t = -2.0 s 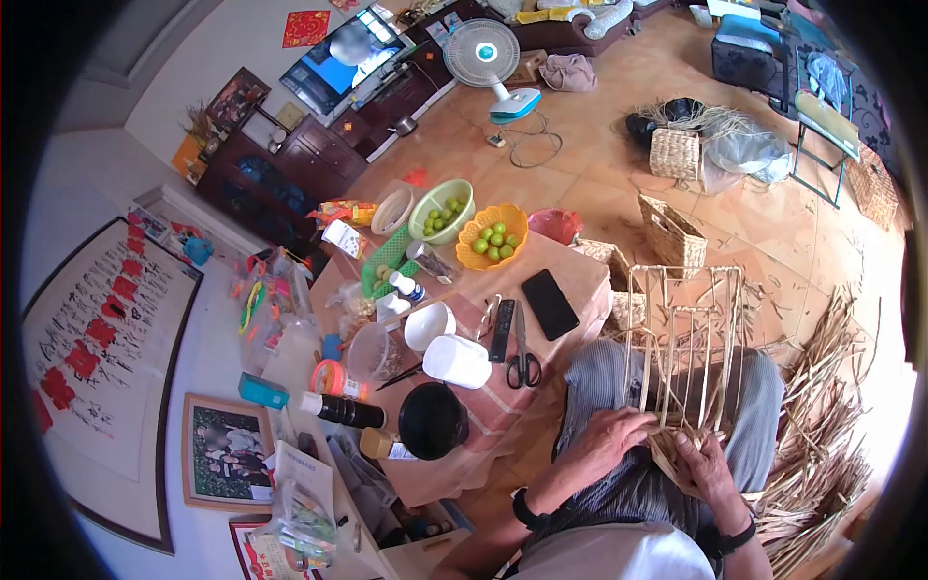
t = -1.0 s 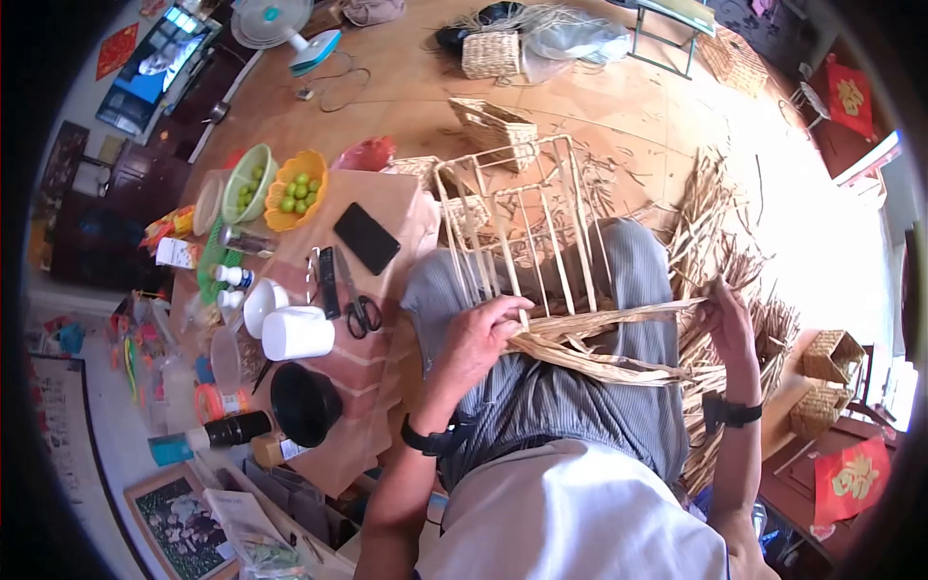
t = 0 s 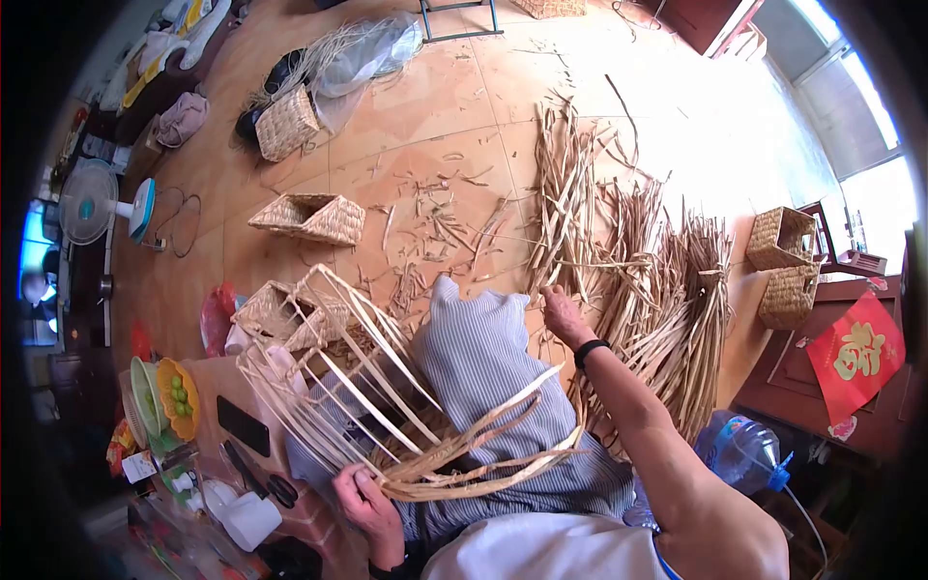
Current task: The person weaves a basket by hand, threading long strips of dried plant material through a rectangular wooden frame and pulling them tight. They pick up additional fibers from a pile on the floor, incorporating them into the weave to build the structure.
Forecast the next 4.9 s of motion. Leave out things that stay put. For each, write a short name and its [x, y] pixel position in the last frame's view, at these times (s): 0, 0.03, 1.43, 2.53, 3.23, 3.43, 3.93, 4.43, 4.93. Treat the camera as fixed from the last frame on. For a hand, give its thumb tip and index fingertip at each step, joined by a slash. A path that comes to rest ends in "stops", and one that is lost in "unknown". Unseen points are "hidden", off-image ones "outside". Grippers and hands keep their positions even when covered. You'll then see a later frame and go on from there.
rectangular basket frame: [342, 380] [342, 379] [338, 406] [328, 419] [321, 432] [319, 433] [318, 438] [326, 428] [321, 436]
bunch of dried weaving strips: [476, 452] [475, 451] [443, 496] [465, 471] [462, 475] [430, 459] [463, 476] [444, 474] [434, 482]
left hand: [359, 473]/[360, 469] [359, 473]/[360, 469] [364, 481]/[366, 473] [371, 475]/[362, 462] [379, 492]/[374, 488] [377, 492]/[371, 486] [379, 484]/[378, 471] [378, 486]/[380, 475] [384, 501]/[381, 485]
right hand: [550, 306]/[543, 290] [549, 302]/[542, 286] [470, 456]/[454, 446] [386, 478]/[379, 475] [398, 508]/[391, 503] [393, 498]/[384, 494] [403, 516]/[384, 509] [423, 505]/[410, 501] [403, 519]/[400, 517]

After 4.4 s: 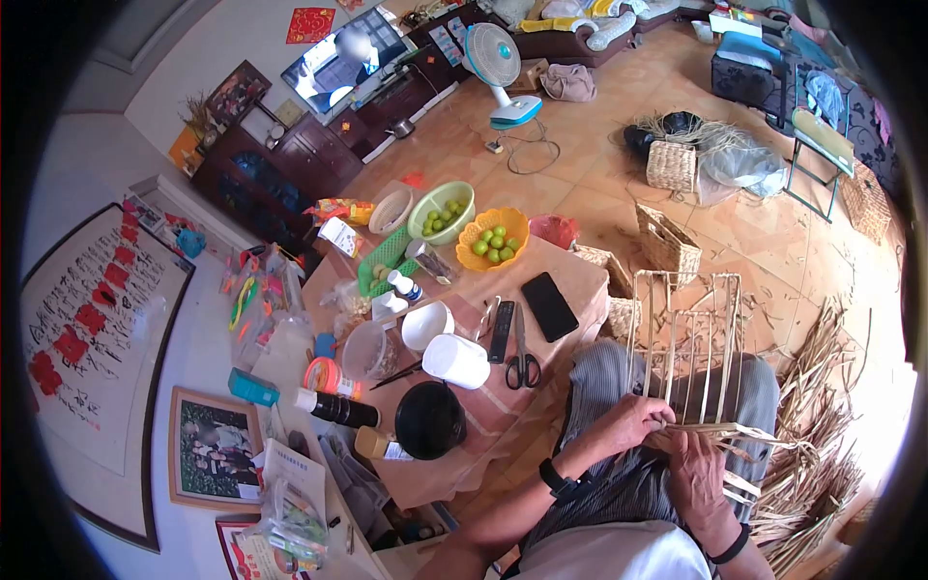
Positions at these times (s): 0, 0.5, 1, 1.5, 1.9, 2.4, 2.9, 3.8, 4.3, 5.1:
bunch of dried weaving strips: [725, 438] [724, 435] [721, 435] [727, 391] [708, 381] [710, 322] [628, 356] [654, 381] [657, 381] [667, 395]
left hand: [661, 422]/[670, 416] [655, 435]/[671, 421] [663, 428]/[664, 419] [665, 421]/[662, 417] [667, 421]/[662, 413] [669, 420]/[664, 421] [675, 447]/[670, 418] [668, 448]/[673, 419] stops
right hand: [680, 457]/[681, 445] [675, 450]/[665, 450] [745, 439]/[721, 451] [681, 438]/[691, 424] [689, 387]/[686, 395] [680, 383]/[680, 380] [679, 389]/[685, 380] [694, 436]/[708, 419] [699, 420]/[705, 416] [683, 450]/[706, 447]

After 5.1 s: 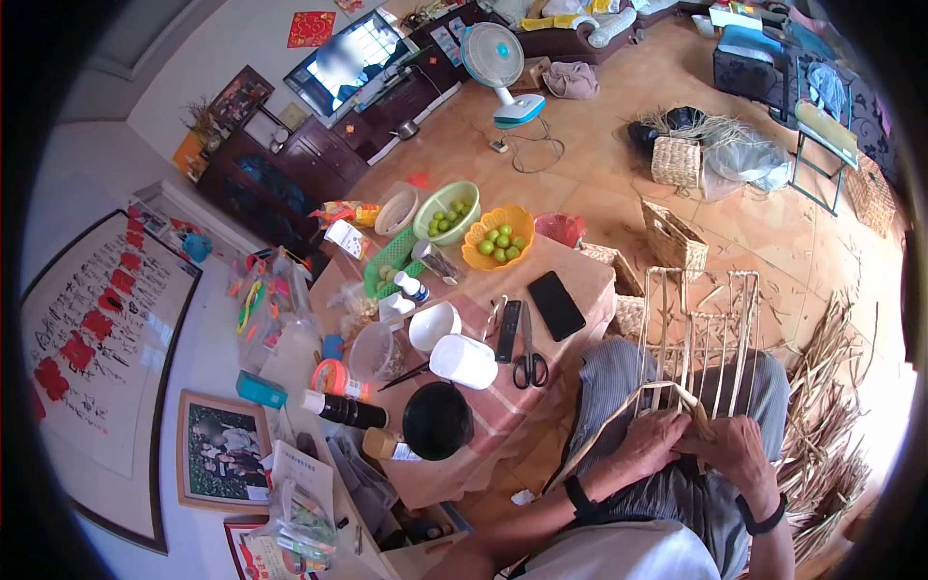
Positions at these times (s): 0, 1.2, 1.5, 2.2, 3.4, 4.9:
bunch of dried weaving strips: [674, 393] [723, 444] [720, 458] [738, 444] [709, 436] [712, 456]
left hand: [677, 452]/[682, 423] [666, 454]/[669, 441] [671, 453]/[677, 440] [688, 440]/[675, 441] [685, 431]/[677, 429] [662, 461]/[680, 434]
right hand: [691, 448]/[714, 445] [779, 427]/[770, 432] [733, 474]/[735, 475] [821, 447]/[817, 432] [716, 447]/[717, 427] [743, 452]/[740, 439]

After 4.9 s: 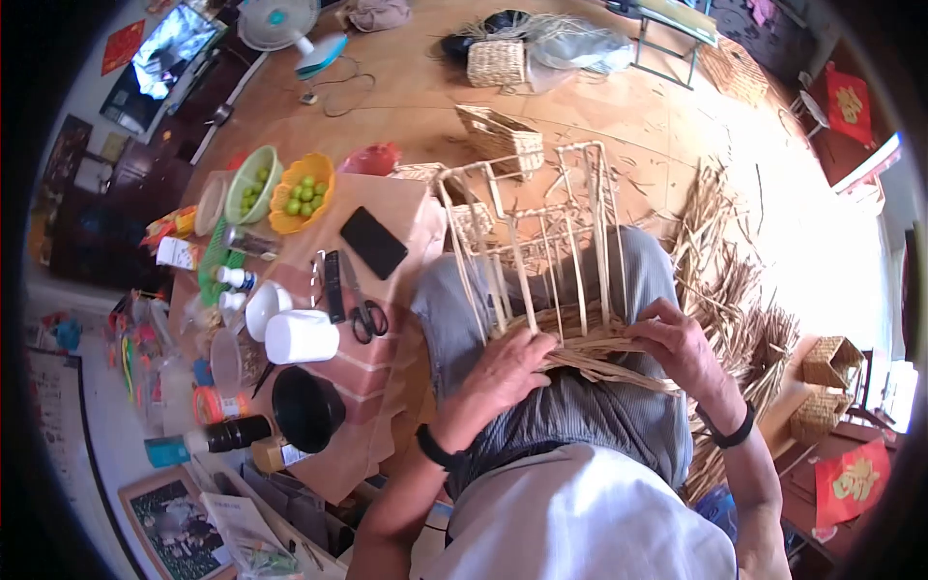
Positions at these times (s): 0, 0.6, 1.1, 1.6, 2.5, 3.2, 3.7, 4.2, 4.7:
bunch of dried weaving strips: [602, 357] [609, 348] [612, 358] [632, 321] [610, 309] [595, 216] [556, 267] [590, 304] [609, 344]
left hand: [545, 376]/[553, 342] [546, 339]/[575, 317] [553, 364]/[573, 331] [570, 352]/[558, 336] [575, 341]/[563, 323] [576, 340]/[570, 333] [566, 354]/[572, 320] [566, 364]/[570, 340] [568, 365]/[574, 335]
right hand: [639, 344]/[630, 331] [616, 381]/[633, 354] [624, 396]/[626, 403] [755, 272]/[719, 270] [615, 288]/[612, 299] [576, 292]/[572, 281] [596, 302]/[600, 276] [589, 367]/[593, 331] [616, 350]/[617, 360]

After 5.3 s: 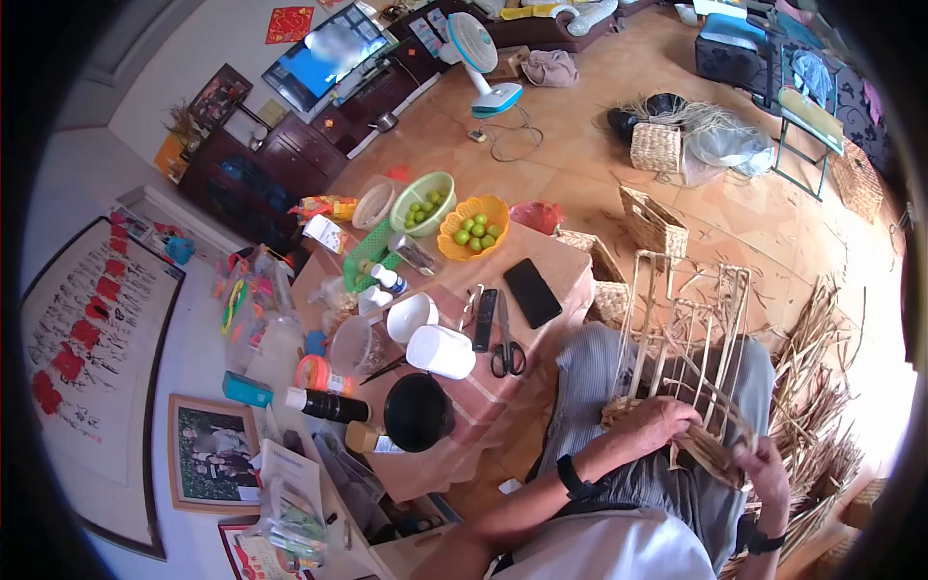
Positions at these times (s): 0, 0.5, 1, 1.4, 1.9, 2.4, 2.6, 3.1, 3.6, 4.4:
bunch of dried weaving strips: [715, 447] [722, 438] [698, 441] [699, 456] [737, 419] [728, 404] [727, 393] [705, 375] [697, 350] [714, 398]
left hand: [687, 428]/[695, 423] [683, 412]/[698, 410] [677, 423]/[693, 415] [678, 421]/[690, 414] [684, 433]/[687, 416] [691, 426]/[690, 415] [685, 428]/[685, 408] [678, 437]/[675, 415] [677, 450]/[696, 413] [673, 438]/[681, 416]
right hand: [743, 440]/[734, 456] [826, 424]/[819, 409] [677, 503]/[690, 493] [705, 514]/[705, 531] [791, 399]/[757, 419] [707, 424]/[706, 412] [725, 377]/[723, 390] [709, 370]/[710, 373] [717, 392]/[719, 369] [728, 427]/[723, 444]

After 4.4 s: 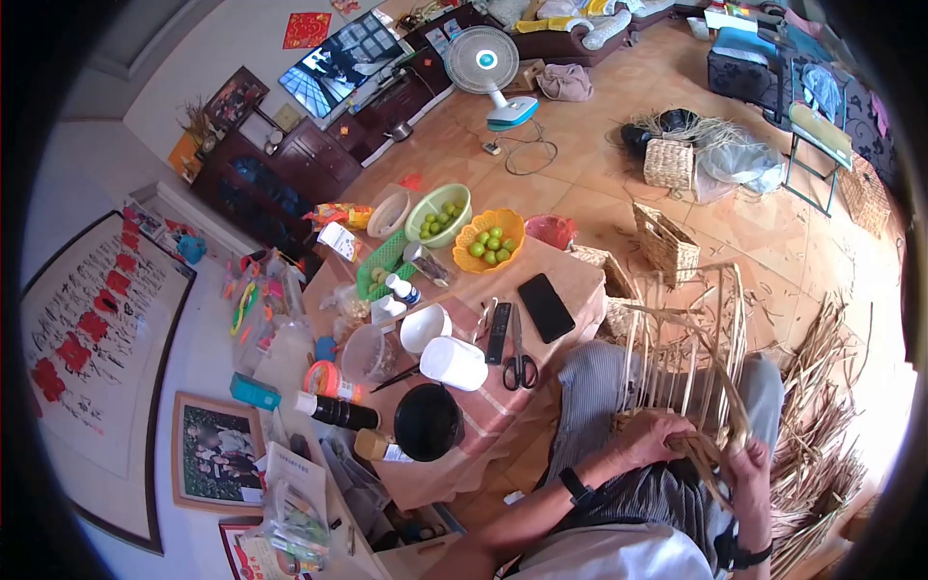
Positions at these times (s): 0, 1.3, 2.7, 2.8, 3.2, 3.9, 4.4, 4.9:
bunch of dried weaving strips: [722, 413] [726, 446] [736, 381] [737, 374] [739, 384] [698, 388] [722, 455] [688, 457]
left hand: [680, 453]/[689, 431] [696, 430]/[708, 421] [697, 421]/[696, 417] [695, 420]/[697, 417] [701, 436]/[702, 402] [696, 455]/[702, 429] [699, 454]/[705, 433] [665, 461]/[674, 437]
right hand: [735, 442]/[729, 459] [819, 445]/[818, 426] [834, 362]/[804, 368] [787, 379]/[766, 387] [731, 380]/[732, 395] [715, 399]/[724, 383] [747, 414]/[740, 431] [694, 465]/[688, 466]

